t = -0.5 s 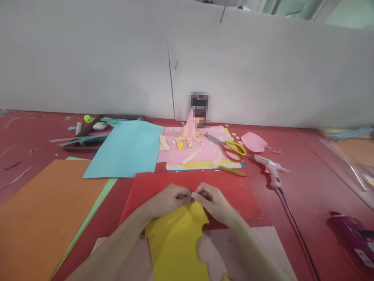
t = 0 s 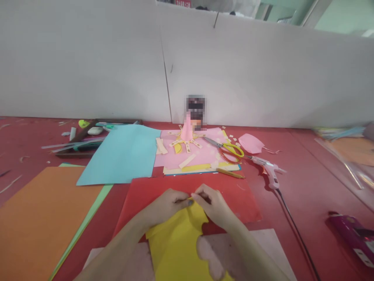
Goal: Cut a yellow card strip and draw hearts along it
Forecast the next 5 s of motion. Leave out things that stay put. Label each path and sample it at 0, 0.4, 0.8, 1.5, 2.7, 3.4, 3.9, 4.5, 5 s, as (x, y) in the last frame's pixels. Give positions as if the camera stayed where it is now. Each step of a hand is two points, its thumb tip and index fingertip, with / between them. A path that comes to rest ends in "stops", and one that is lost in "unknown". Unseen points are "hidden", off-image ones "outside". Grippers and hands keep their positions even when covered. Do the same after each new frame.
yellow card sheet: (178, 246) (180, 243) (183, 239) (203, 227) (183, 178) (204, 169) (203, 172) (200, 176) (201, 180)
left hand: (193, 201)/(180, 210) (193, 199)/(180, 208) (192, 199)/(182, 211) (185, 198)/(184, 205) (166, 174)/(176, 181) (194, 196)/(194, 196) (196, 200)/(195, 215) (197, 208)/(193, 222) (197, 211)/(191, 224)
right hand: (193, 196)/(197, 202) (195, 194)/(199, 199) (196, 194)/(203, 200) (214, 179)/(220, 188) (208, 186)/(204, 183) (203, 182)/(204, 185) (199, 188)/(199, 199) (208, 183)/(204, 199) (225, 174)/(219, 188)

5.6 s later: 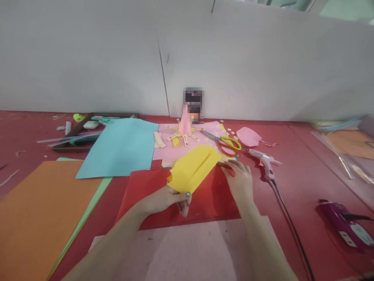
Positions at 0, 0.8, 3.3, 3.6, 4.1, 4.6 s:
scissors with yellow and red handles: (221, 140) (221, 140) hidden (248, 132) (215, 164) (239, 162)
brown pencil: (227, 165) (242, 166) hidden hidden (250, 174) (250, 174)
left hand: (192, 194)/(189, 206) (192, 195)/(189, 205) (189, 196)/(196, 198) (187, 192)/(195, 192) (187, 192)/(195, 196) (189, 196)/(199, 199)
right hand: (226, 166)/(225, 162) (246, 171)/(244, 166) unknown

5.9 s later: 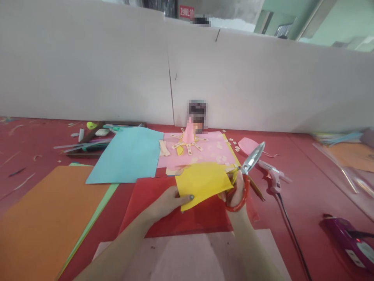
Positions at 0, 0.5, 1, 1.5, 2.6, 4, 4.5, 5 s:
yellow card sheet: (202, 183) (196, 179) (193, 179) (191, 177) (193, 179) hidden (212, 155) (186, 135)
scissors with yellow and red handles: (243, 173) (227, 172) (220, 172) (226, 170) (224, 171) (219, 175) (234, 170) (220, 176)
left hand: (193, 197)/(189, 205) (188, 188)/(190, 187) (189, 189)/(190, 185) (187, 187)/(189, 182) (188, 188)/(193, 187) unknown
right hand: (237, 173)/(228, 189) (214, 182)/(218, 184) (208, 187)/(211, 180) (213, 182)/(217, 176) (214, 179)/(219, 180) (210, 180)/(209, 182) (225, 175)/(225, 172) (211, 182)/(210, 177)

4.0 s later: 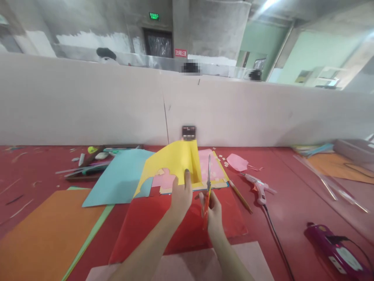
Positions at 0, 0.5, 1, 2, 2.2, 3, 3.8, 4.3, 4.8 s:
yellow card sheet: hidden (202, 172) (178, 156) (178, 155) (175, 155) (175, 154) (180, 151) (177, 154) (171, 153)
scissors with yellow and red handles: (208, 190) (221, 185) (209, 191) (201, 196) (201, 196) hidden (199, 193) stops
right hand: (200, 195)/(200, 197) (214, 190)/(214, 187) (201, 196)/(201, 192) (195, 200)/(195, 208) (195, 200)/(194, 207) unknown

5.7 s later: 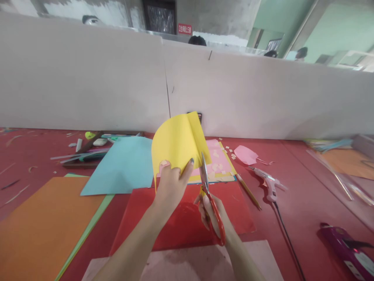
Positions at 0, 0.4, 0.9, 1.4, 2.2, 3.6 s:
left hand: (188, 166)/(189, 174) (188, 167)/(187, 174) (188, 167)/(188, 172) (187, 167)/(188, 172) (188, 166)/(188, 172) (194, 166)/(181, 183)

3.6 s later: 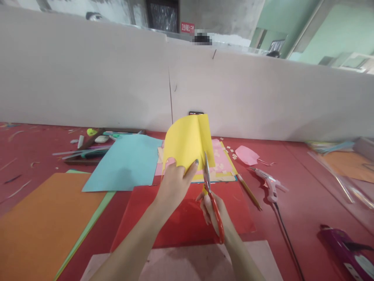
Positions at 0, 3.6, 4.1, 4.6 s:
yellow card sheet: (187, 144) (183, 150) stops
left hand: (196, 165)/(183, 181) (191, 174)/(180, 183) (189, 172)/(179, 181) (187, 173)/(179, 182)

